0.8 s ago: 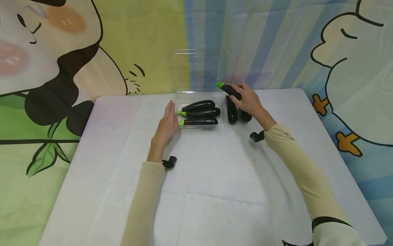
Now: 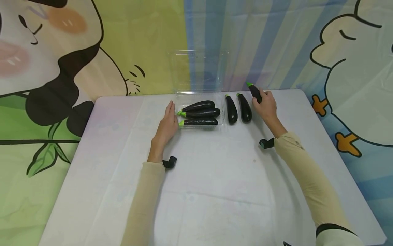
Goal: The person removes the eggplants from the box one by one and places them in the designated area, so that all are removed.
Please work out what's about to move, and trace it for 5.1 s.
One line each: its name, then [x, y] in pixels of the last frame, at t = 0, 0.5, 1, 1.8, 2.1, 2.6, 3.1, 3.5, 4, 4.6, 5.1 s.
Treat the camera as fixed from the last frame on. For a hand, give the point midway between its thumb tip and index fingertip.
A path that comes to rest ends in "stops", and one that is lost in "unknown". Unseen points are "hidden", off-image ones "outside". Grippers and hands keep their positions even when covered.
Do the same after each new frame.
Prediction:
dark purple eggplant with green stem: [256, 94] [259, 102] [259, 103] [257, 104] stops
right hand: [257, 92] [260, 98] [259, 99] [257, 100] [255, 93] [229, 101] [206, 117] [204, 118] [196, 123] stops

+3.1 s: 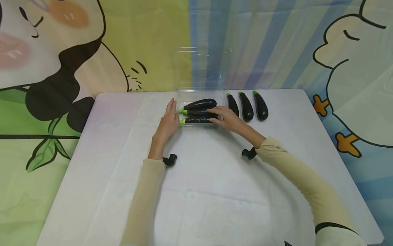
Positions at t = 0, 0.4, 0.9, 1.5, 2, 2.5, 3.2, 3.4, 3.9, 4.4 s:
dark purple eggplant with green stem: [201, 120] [201, 119] [200, 122] [200, 122] [200, 121] [202, 114] [209, 105] [212, 104] [218, 104] [225, 109]
right hand: [208, 116] [205, 116] [198, 121] [196, 121] [196, 120] [199, 114] [209, 105] [212, 104] [218, 104] [224, 109]

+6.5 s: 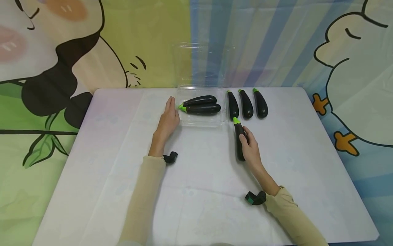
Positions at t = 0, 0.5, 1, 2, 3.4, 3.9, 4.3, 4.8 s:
dark purple eggplant with green stem: [241, 138] [238, 142] [234, 143] stops
right hand: [242, 130] [239, 132] [235, 133] [230, 127] [196, 108] [193, 112] [193, 114] [198, 109]

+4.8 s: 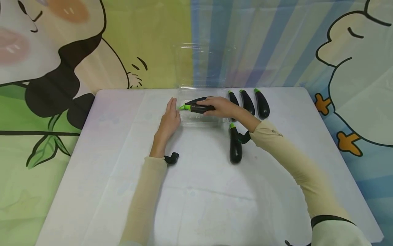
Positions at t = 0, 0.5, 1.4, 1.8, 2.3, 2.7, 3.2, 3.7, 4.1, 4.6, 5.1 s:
dark purple eggplant with green stem: [204, 109] [219, 114] [244, 119] [254, 126] [255, 138] [253, 141] [250, 142] [249, 143] stops
right hand: [199, 109] [214, 112] [242, 120] [253, 123] [252, 131] [254, 132] [251, 132] [247, 134] [245, 134] [242, 126] [219, 116]

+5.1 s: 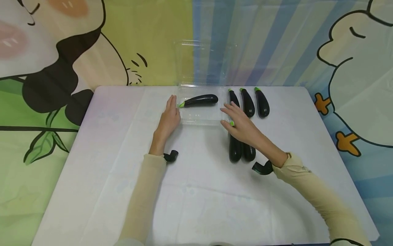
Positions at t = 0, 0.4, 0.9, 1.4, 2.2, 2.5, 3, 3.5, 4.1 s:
dark purple eggplant with green stem: [201, 100] [201, 100] [200, 100] [200, 100] [200, 102] [201, 103] [208, 100] [237, 129] [265, 141]
right hand: [219, 115] [202, 107] [195, 99] [195, 99] [196, 100] [196, 100] [206, 99] [238, 128] [267, 137]

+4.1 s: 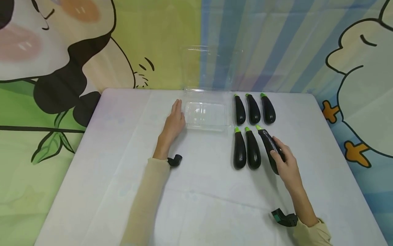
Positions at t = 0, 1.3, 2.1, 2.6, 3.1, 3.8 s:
right hand: [273, 143] [270, 143] [270, 141] [268, 139] stops

